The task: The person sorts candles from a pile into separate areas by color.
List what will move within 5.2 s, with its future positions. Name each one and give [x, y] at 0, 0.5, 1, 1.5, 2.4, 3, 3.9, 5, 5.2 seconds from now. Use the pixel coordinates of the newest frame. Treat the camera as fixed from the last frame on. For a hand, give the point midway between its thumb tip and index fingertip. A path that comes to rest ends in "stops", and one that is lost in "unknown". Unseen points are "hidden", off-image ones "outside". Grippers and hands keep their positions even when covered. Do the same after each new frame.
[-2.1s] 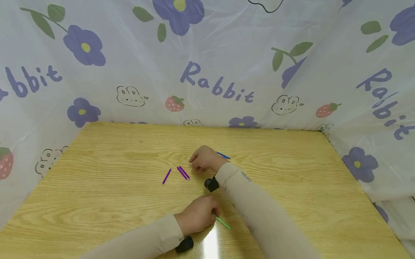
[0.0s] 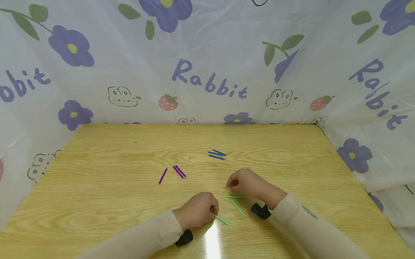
green candle: [235, 196] [235, 196] [232, 198] [234, 197] [237, 191] [250, 178] [269, 171] [275, 172] [274, 172]
right hand: [224, 187] [230, 193] [232, 195] [233, 195] [235, 191] [247, 181] [263, 173] [270, 173] [270, 173]

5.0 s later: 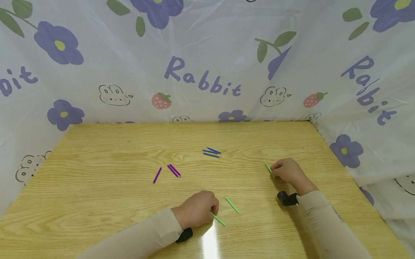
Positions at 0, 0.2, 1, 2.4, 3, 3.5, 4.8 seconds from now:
right hand: [265, 170] [264, 170] [264, 171] [258, 167] [245, 173] [236, 186] [226, 202]

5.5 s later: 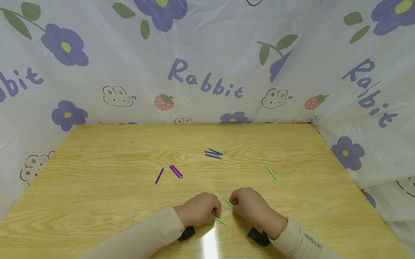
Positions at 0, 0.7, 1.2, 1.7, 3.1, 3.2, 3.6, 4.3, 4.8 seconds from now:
green candle: [230, 204] [230, 204] [230, 205] [232, 200] [261, 175] [263, 175] [270, 171] [267, 174] [265, 171]
right hand: [227, 204] [226, 205] [227, 206] [229, 199] [255, 176] [257, 175] [265, 173] [262, 174] [260, 171]

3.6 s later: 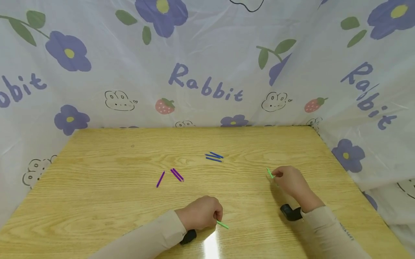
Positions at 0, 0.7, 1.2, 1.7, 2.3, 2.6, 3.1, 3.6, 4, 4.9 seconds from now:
green candle: [222, 224] [222, 224] [221, 224] [222, 225] [222, 224] [222, 224] [222, 220] [223, 214] [226, 205] [232, 187]
left hand: [209, 221] [209, 221] [209, 220] [209, 221] [209, 220] [209, 221] [210, 218] [211, 213] [215, 205] [223, 189]

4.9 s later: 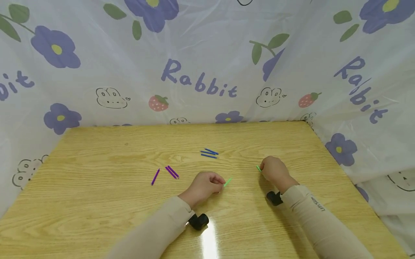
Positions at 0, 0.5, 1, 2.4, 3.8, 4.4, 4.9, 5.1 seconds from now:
green candle: [227, 183] [233, 175] [238, 172] [255, 169] stops
left hand: [218, 185] [226, 177] [231, 175] [248, 171] stops

